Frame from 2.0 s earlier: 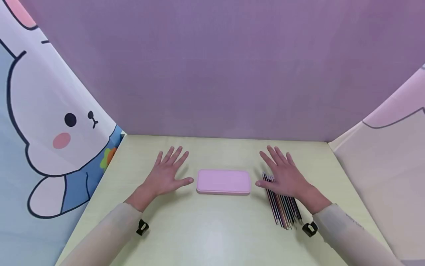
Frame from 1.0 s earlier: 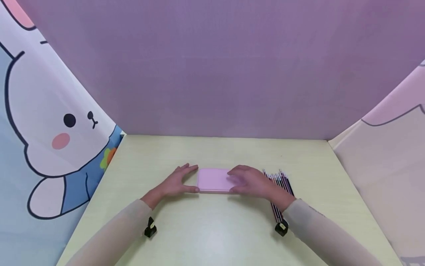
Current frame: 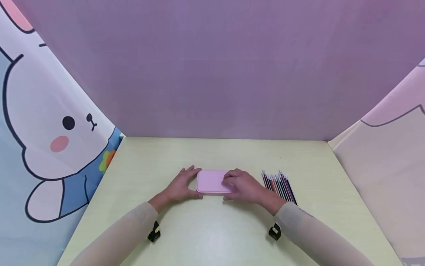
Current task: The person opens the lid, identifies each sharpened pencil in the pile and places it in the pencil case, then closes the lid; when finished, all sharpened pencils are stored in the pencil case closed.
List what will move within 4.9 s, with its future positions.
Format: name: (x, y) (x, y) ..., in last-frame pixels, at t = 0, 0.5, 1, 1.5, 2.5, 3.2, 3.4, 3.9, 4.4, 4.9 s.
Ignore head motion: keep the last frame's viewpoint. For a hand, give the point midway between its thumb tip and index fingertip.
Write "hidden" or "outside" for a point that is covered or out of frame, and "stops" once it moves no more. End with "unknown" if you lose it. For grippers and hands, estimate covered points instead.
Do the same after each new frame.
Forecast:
right hand: (222, 192) (222, 187) (221, 185) (221, 185) (222, 184) (227, 185) (232, 183) (239, 175) (241, 167) (243, 157)

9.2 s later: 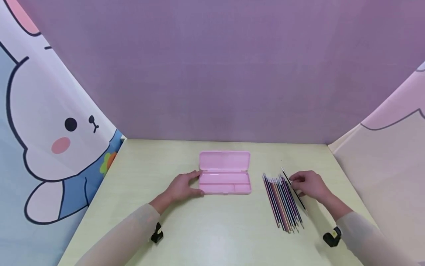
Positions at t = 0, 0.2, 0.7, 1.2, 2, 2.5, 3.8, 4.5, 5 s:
black and white pencil: (294, 190) (285, 182) (250, 168) (227, 171) (225, 181) stops
right hand: (289, 183) (279, 174) (244, 164) (221, 170) (218, 181) (218, 181) (277, 173) (288, 184) (288, 186)

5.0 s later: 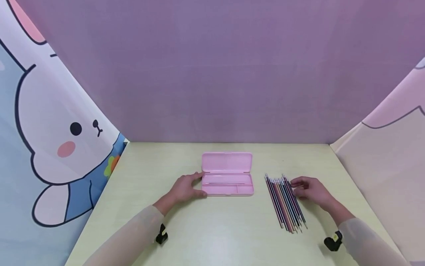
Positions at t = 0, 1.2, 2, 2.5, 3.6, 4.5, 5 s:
dark blue striped pencil: (297, 203) (300, 200) (287, 179) (246, 165) (225, 181) (225, 186) (227, 186)
right hand: (291, 188) (292, 188) (277, 169) (238, 160) (217, 181) (217, 185) (220, 183)

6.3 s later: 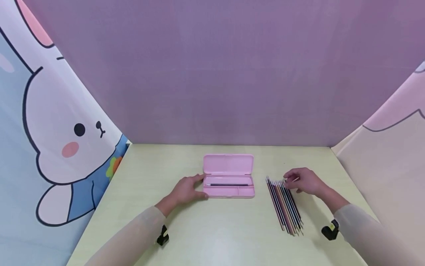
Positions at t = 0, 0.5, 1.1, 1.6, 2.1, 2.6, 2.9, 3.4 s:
red striped pencil: (294, 203) (294, 203) (294, 201) (296, 199) (295, 194) (271, 171) (246, 167) (227, 169)
right hand: (284, 182) (290, 190) (290, 190) (291, 191) (289, 185) (266, 167) (241, 163) (222, 168)

